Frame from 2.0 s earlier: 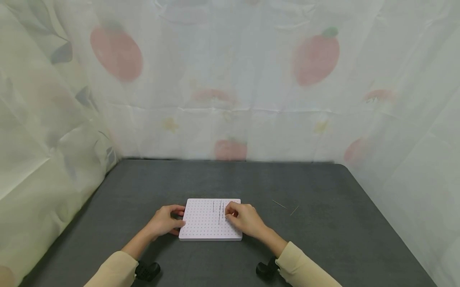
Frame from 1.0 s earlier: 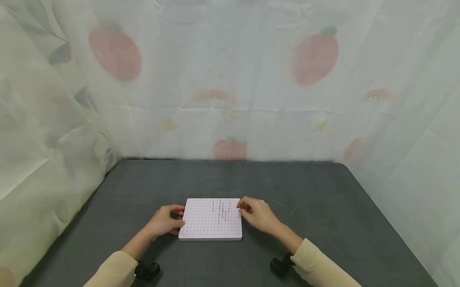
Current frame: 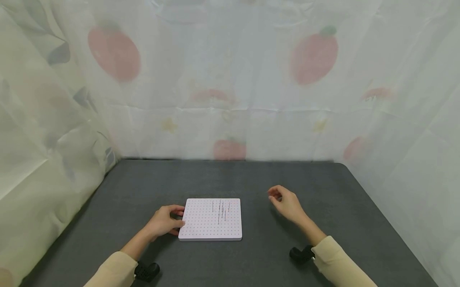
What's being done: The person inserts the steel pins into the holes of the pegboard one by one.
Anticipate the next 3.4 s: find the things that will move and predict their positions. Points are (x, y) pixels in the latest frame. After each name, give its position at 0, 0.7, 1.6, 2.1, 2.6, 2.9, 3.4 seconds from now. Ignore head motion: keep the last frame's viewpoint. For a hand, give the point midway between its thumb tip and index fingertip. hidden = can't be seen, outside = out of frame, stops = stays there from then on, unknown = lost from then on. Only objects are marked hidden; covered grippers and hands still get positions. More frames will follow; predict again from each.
right hand: (265, 196) (272, 201) (273, 204) (274, 205) (275, 201) (272, 198) unknown

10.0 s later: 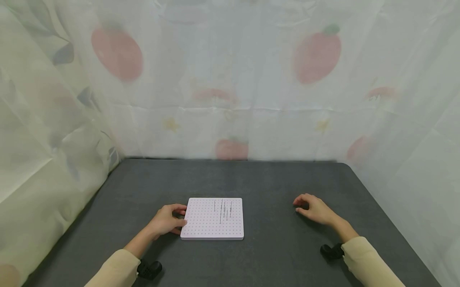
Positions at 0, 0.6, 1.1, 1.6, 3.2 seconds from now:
steel pin: (295, 210) (295, 210) (296, 211) (295, 210) (268, 201)
right hand: (291, 209) (292, 210) (292, 211) (291, 210) (265, 200)

